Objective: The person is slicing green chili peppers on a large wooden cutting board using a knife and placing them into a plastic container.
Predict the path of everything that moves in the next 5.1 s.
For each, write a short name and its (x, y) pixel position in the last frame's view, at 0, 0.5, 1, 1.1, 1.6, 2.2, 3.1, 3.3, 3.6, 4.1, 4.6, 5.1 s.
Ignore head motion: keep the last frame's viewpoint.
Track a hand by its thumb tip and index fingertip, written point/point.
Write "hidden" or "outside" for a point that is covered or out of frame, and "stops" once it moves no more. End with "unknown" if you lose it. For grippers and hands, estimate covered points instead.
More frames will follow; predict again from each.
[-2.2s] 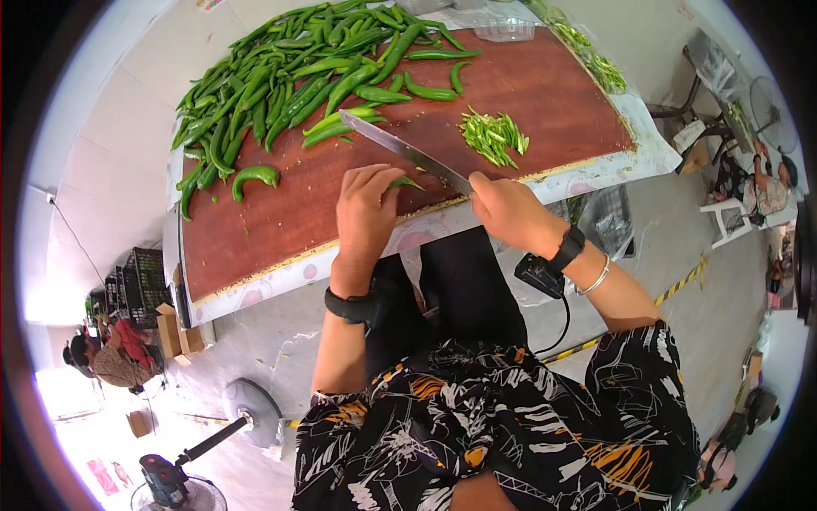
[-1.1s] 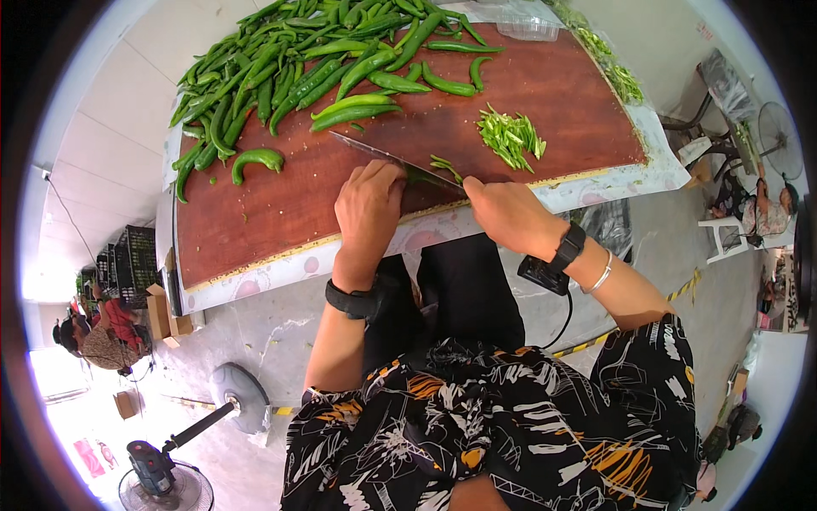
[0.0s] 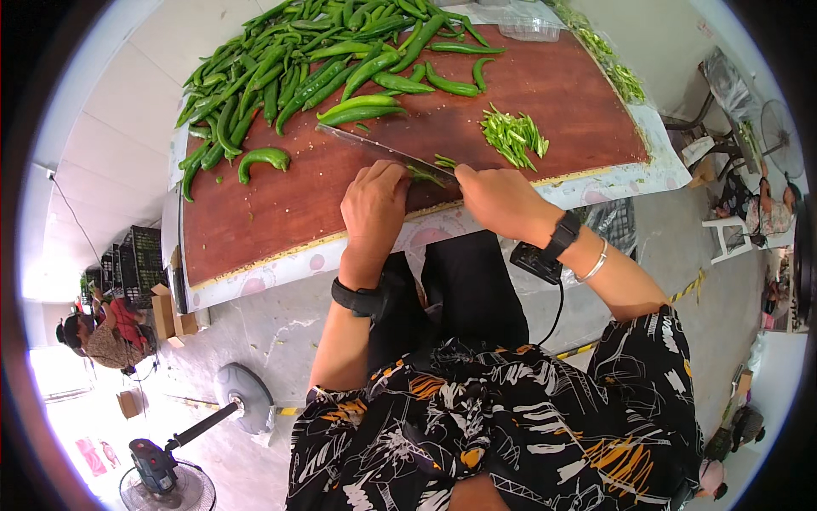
kitchen knife with light blue handle: (407, 160) (400, 163) (409, 167) (400, 167) (407, 171) (404, 170) (401, 165) (435, 159) (466, 172) (488, 152) (429, 152) (408, 174)
left hand: (405, 179)/(405, 176) (403, 179)/(404, 177) (401, 181)/(401, 179) (400, 180)/(403, 178) (399, 184)/(400, 182) (398, 183)/(399, 181) (395, 187)/(397, 184) (395, 186)/(397, 184) (393, 189)/(394, 186) (396, 188)/(401, 173) (387, 189)/(394, 181) (396, 187)/(397, 182)
right hand: (466, 191)/(472, 185) (463, 192)/(465, 186) (473, 198)/(476, 193) (460, 195)/(464, 188) (467, 201)/(472, 194) (462, 204)/(467, 197) (451, 191)/(458, 186) (488, 200)/(494, 195) (507, 215)/(516, 211) (524, 196)/(533, 193) (479, 194)/(488, 188) (467, 204)/(474, 199)

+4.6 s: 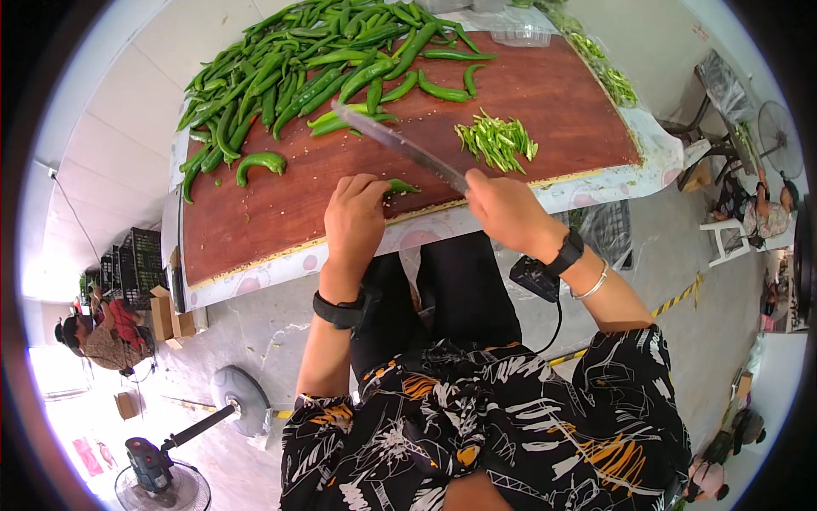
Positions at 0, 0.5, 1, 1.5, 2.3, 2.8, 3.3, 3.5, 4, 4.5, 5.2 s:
kitchen knife with light blue handle: (421, 157) (401, 178) (392, 175) (397, 180) (393, 179) (391, 180) (397, 157) (402, 160) (388, 183) (381, 177) (372, 179)
right hand: (470, 198)/(479, 193) (458, 208)/(465, 203) (456, 205)/(458, 198) (457, 210)/(464, 202) (452, 212)/(459, 204) (453, 208)/(455, 203) (445, 186)/(450, 178) (458, 190)/(464, 186) (450, 207)/(454, 200) (441, 204)/(444, 195) (435, 203)/(439, 197)

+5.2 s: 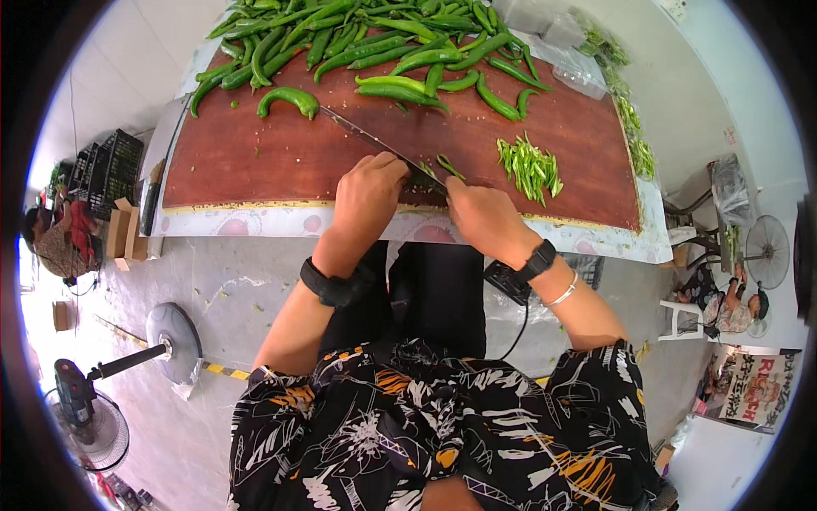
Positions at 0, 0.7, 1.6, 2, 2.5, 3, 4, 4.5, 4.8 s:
kitchen knife with light blue handle: (401, 158) (393, 153) (411, 173) (406, 152) (408, 170) (391, 154) (384, 162) (393, 166) (399, 149)
cut piece of green chili: (414, 179) (413, 183) (407, 186) (407, 180) (407, 182) (405, 180) (397, 181) hidden hidden
left hand: (400, 179)/(404, 173) (400, 179)/(405, 177) (394, 181)/(399, 178) (397, 179)/(400, 175) (391, 180)/(396, 175) (392, 182)/(397, 177) (387, 183)/(394, 179) (385, 180)/(393, 177) (381, 177)/(390, 174)
right hand: (454, 204)/(459, 199) (445, 196)/(450, 190) (460, 215)/(468, 208) (451, 193)/(459, 188) (455, 214)/(464, 209) (438, 199)/(445, 193) (437, 209)/(445, 203) (437, 211)/(444, 204) (438, 196)/(445, 193)

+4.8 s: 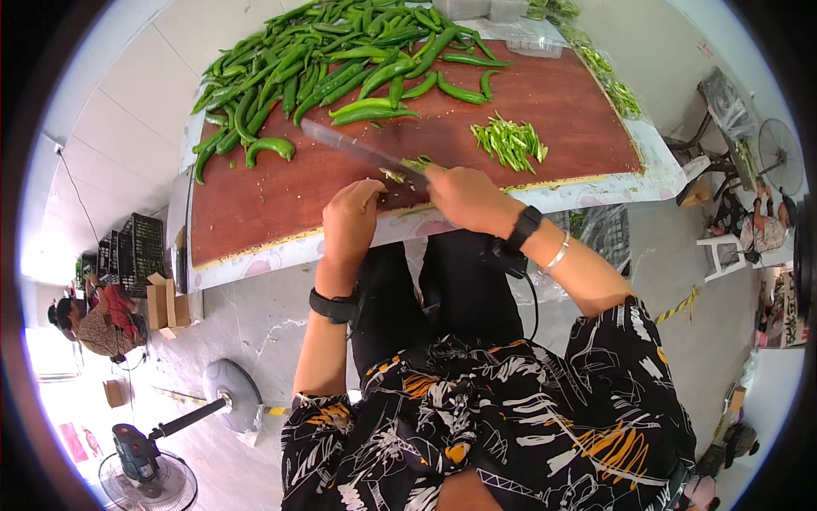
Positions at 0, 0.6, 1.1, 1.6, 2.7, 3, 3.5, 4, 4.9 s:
kitchen knife with light blue handle: (383, 161) (418, 202) (518, 170) (542, 166) (562, 179) (548, 179) (540, 183) (538, 184) (472, 181)
long green chili pepper: (371, 115) (371, 115) (371, 115) (371, 115) (371, 115) (371, 115) (378, 114) (373, 122) (387, 185)
small bunch of chili slivers: (414, 165) (414, 165) (518, 131) hidden hidden hidden hidden hidden hidden
left hand: (374, 190)/(381, 185) (331, 204)/(330, 186) (358, 202)/(361, 186) (361, 210)/(365, 194) (349, 188)/(347, 162) (362, 158)/(359, 127) (359, 129)/(359, 105) (355, 145)/(352, 131) (416, 185)/(420, 171)
right hand: (430, 193)/(437, 188) (455, 233)/(453, 230) (534, 203)/(537, 204) (554, 208)/(549, 214) (567, 215)/(563, 220) (553, 219)/(548, 224) (545, 225)/(539, 228) (541, 227)/(537, 231) (497, 243)/(501, 203)

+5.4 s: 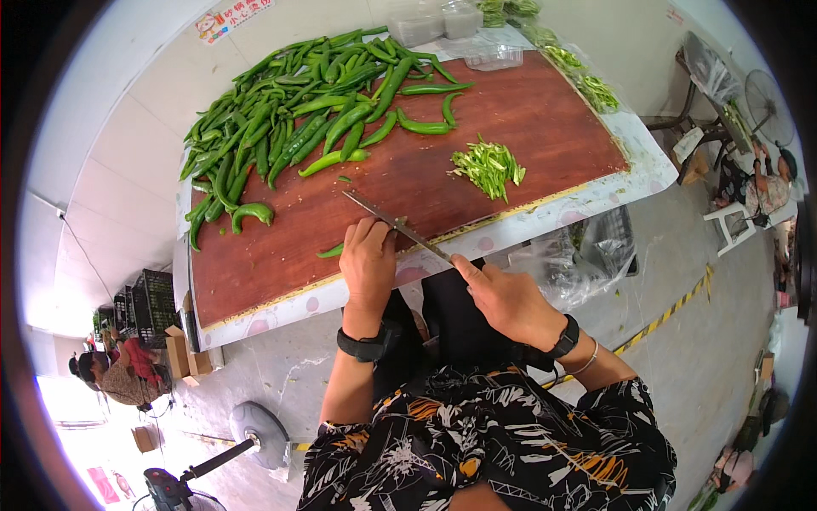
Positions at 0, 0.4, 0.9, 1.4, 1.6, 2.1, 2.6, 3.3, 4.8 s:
kitchen knife with light blue handle: (417, 239) (407, 225) (452, 195) (555, 191) (646, 224) (606, 225) (434, 252) (432, 259) (424, 264)
long green chili pepper: (363, 239) (360, 239) (337, 228) (344, 229) stops
left hand: (390, 235)/(389, 230) (393, 233)/(394, 225) (375, 214)/(376, 191) (414, 210)/(415, 195) (525, 221)/(543, 197) (451, 242)/(456, 211) (350, 224)/(350, 209) stops
right hand: (478, 294)/(459, 254) (461, 277)/(446, 242) (486, 254)/(483, 217) (555, 258)/(565, 225) (631, 261)/(646, 232) (602, 260)/(606, 231) (464, 282)/(452, 247) (461, 292)/(446, 256) (454, 295)/(438, 260)

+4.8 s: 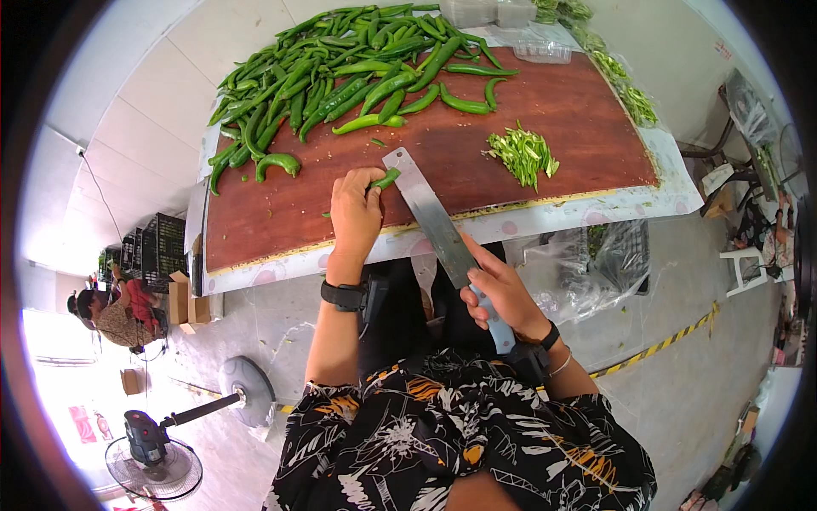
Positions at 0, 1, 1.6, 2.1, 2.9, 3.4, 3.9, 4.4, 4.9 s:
kitchen knife with light blue handle: (444, 239) (437, 238) (437, 242) (432, 244) (415, 241) (406, 245) (396, 248) (386, 247) (388, 248)
long green chili pepper: (369, 190) (365, 192) (368, 191) (368, 191) (368, 190) (366, 189) (369, 188) (368, 187) (361, 153)
left hand: (376, 189)/(381, 176) (356, 199)/(356, 187) (362, 196)/(359, 189) unknown
right hand: (470, 275)/(458, 238) (465, 273)/(453, 238) (466, 276)/(454, 240) (461, 278)/(449, 243) (443, 271)/(431, 237) (433, 273)/(421, 240) (421, 275)/(409, 242) (410, 275)/(398, 240) (409, 274)/(399, 239)

